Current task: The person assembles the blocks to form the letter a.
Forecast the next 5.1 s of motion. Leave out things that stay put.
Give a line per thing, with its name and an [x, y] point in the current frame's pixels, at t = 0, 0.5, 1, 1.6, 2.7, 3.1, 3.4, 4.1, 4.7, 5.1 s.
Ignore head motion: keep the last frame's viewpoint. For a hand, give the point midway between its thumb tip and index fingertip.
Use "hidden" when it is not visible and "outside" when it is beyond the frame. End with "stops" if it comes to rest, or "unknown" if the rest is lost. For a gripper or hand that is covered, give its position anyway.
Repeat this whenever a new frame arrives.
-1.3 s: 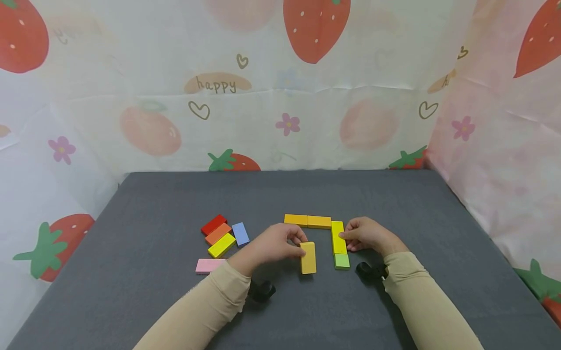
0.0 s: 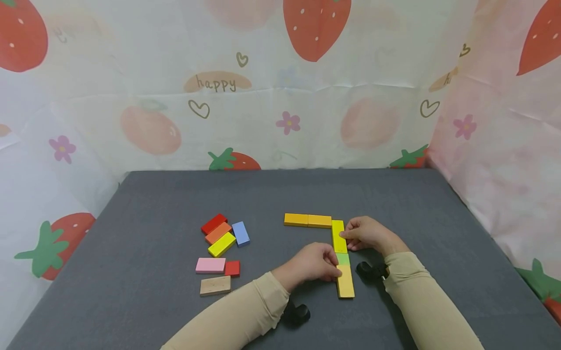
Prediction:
blue block: [240, 232] [240, 232] [240, 232] [240, 232] [240, 232] [240, 232] [240, 232] [242, 233] [247, 235] [262, 240]
left hand: [332, 263] [330, 258] [329, 281] [328, 283] [287, 237] [260, 224] [247, 223] [243, 227] [247, 227] [262, 230]

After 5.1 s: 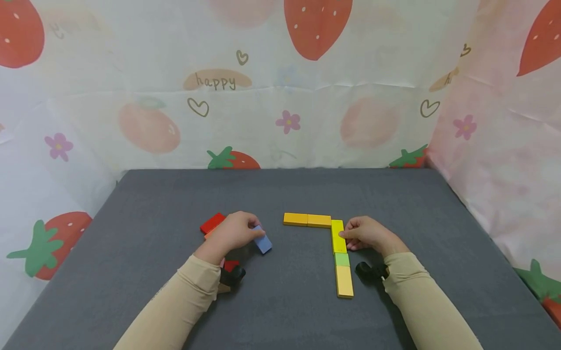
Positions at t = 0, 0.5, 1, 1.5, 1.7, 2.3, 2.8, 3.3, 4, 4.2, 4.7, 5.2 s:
blue block: [261, 240] [288, 238] [305, 249] [315, 250] [317, 251] stops
left hand: [261, 230] [279, 230] [293, 240] [302, 242] [305, 242] [307, 245] [307, 245] [305, 244] [265, 225] [249, 223] [223, 235] [207, 250]

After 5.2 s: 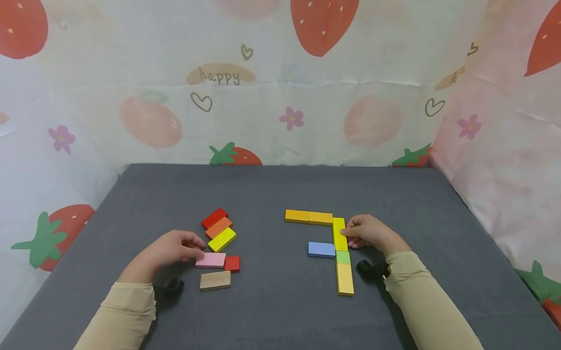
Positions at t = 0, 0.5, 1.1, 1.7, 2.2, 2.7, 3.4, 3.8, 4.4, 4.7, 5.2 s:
pink block: [210, 261] [210, 260] [210, 260] [205, 257] [224, 237] [258, 235] [285, 242] [291, 244] [295, 246] stops
left hand: [209, 246] [208, 253] [206, 255] [205, 254] [221, 235] [252, 232] [278, 236] [284, 237] stops

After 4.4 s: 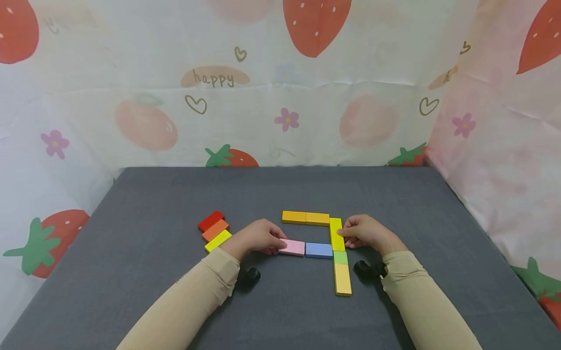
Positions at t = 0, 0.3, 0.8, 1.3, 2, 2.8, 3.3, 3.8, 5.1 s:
left hand: [284, 240] [284, 241] [283, 240] [282, 240] [282, 237] [253, 228] [228, 230] [216, 235] [219, 245]

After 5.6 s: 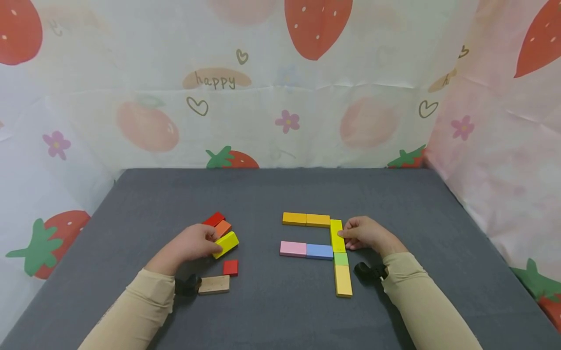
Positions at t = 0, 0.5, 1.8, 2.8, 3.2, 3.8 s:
bright yellow block: [225, 245] [243, 245] [267, 255] [270, 256] stops
left hand: [220, 244] [236, 245] [265, 247] stops

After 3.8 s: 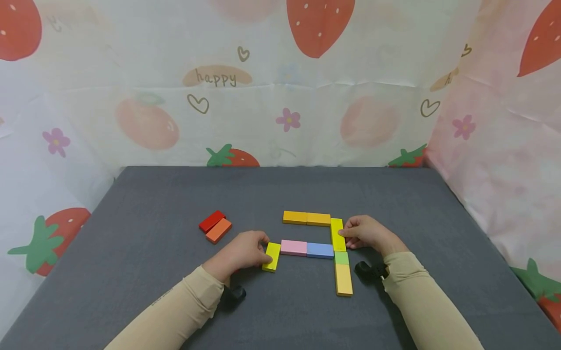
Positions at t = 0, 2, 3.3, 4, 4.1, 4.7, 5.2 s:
natural wood block: [218, 282] [218, 282] [215, 283] [213, 288] [214, 288] [231, 290] [257, 280]
left hand: [268, 247] [236, 248] [217, 275] [218, 279] [217, 280] [233, 279] [256, 271]

